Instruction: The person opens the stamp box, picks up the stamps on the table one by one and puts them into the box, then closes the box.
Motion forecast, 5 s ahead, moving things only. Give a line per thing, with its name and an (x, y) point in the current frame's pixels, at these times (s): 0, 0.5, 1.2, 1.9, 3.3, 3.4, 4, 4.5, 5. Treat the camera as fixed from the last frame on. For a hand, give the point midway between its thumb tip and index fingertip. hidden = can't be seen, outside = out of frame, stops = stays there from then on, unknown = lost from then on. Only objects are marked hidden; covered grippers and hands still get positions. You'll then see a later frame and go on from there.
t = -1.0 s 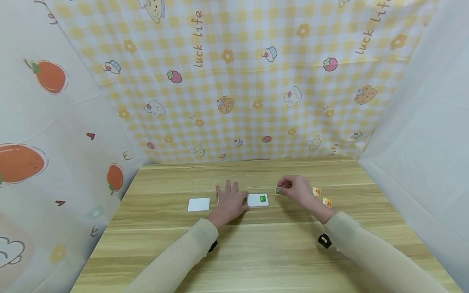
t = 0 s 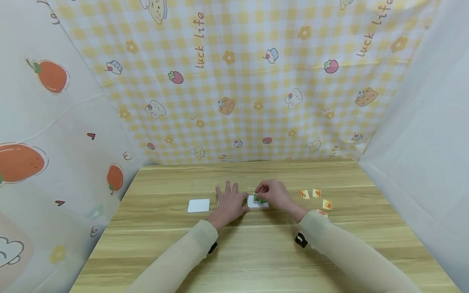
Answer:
left hand: (247, 203) (247, 204) (247, 203) (247, 203) (221, 204) stops
right hand: (254, 196) (252, 199) (250, 200) (252, 197) (302, 194) stops

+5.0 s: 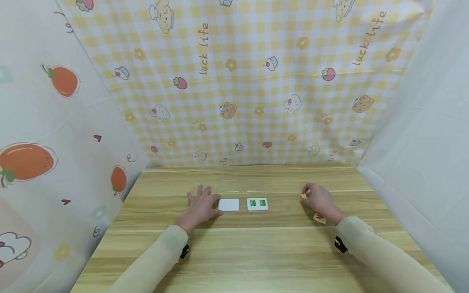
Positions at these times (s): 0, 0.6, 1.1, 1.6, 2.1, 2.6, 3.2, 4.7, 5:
yellow and orange stamp: (303, 197) (300, 198) (297, 194) (287, 192) (267, 192) (248, 196) (237, 201) stops
right hand: (300, 198) (300, 197) (297, 193) (287, 191) (266, 191) (246, 195) (235, 200) (231, 206) (231, 205)

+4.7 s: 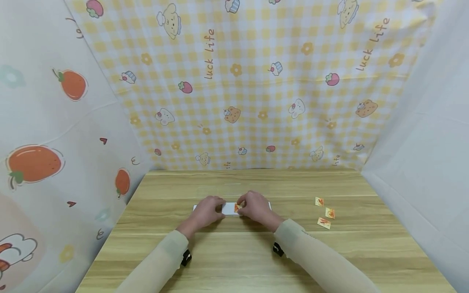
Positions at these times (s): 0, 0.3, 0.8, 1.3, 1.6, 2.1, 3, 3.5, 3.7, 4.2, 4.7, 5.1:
yellow and orange stamp: (320, 202) (320, 202) (320, 202) (320, 202) (320, 202) (320, 202) (318, 201) (316, 200) (315, 198) (310, 197) (296, 193) (285, 193)
right hand: (235, 210) (234, 209) (242, 200) (278, 194) (298, 193) (316, 200) (316, 201) (313, 201) (311, 202) (309, 194) (295, 191) (283, 190)

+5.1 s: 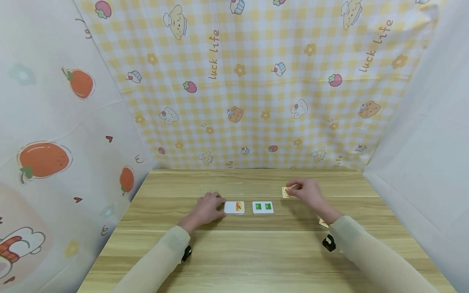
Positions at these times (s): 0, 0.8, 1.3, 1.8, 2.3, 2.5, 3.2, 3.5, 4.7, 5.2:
yellow and orange stamp: (287, 192) (256, 193) (239, 197) (232, 203) stops
left hand: (224, 210) (223, 209) (223, 209) (224, 209) (224, 209) (224, 209) (223, 209) (221, 208) (204, 210) (200, 211)
right hand: (285, 190) (253, 192) (236, 196) (229, 202) (230, 205) (229, 205) (234, 195) (245, 193) (307, 207) (319, 221)

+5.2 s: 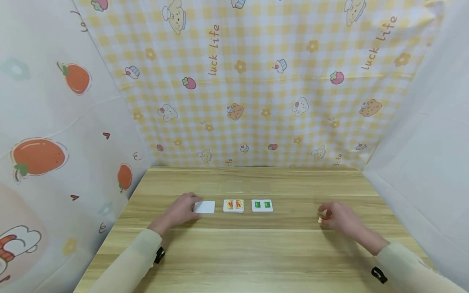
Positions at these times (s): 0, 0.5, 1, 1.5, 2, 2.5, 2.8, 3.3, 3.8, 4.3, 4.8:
yellow and orange stamp: (322, 221) (323, 220) (323, 220) (324, 220) (324, 222) (313, 214) (301, 211) (282, 207) (267, 202) (244, 198) (224, 198)
right hand: (318, 220) (321, 224) (321, 224) (320, 223) (321, 220) (310, 213) (299, 210) (281, 206) (264, 201) (241, 196) (222, 196)

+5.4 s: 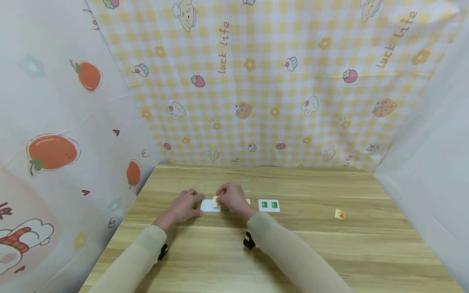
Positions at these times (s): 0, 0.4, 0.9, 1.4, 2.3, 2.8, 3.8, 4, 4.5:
right hand: (214, 200) (215, 203) (214, 203) (213, 203) (213, 204) (215, 196) (261, 190) (279, 190) (316, 198)

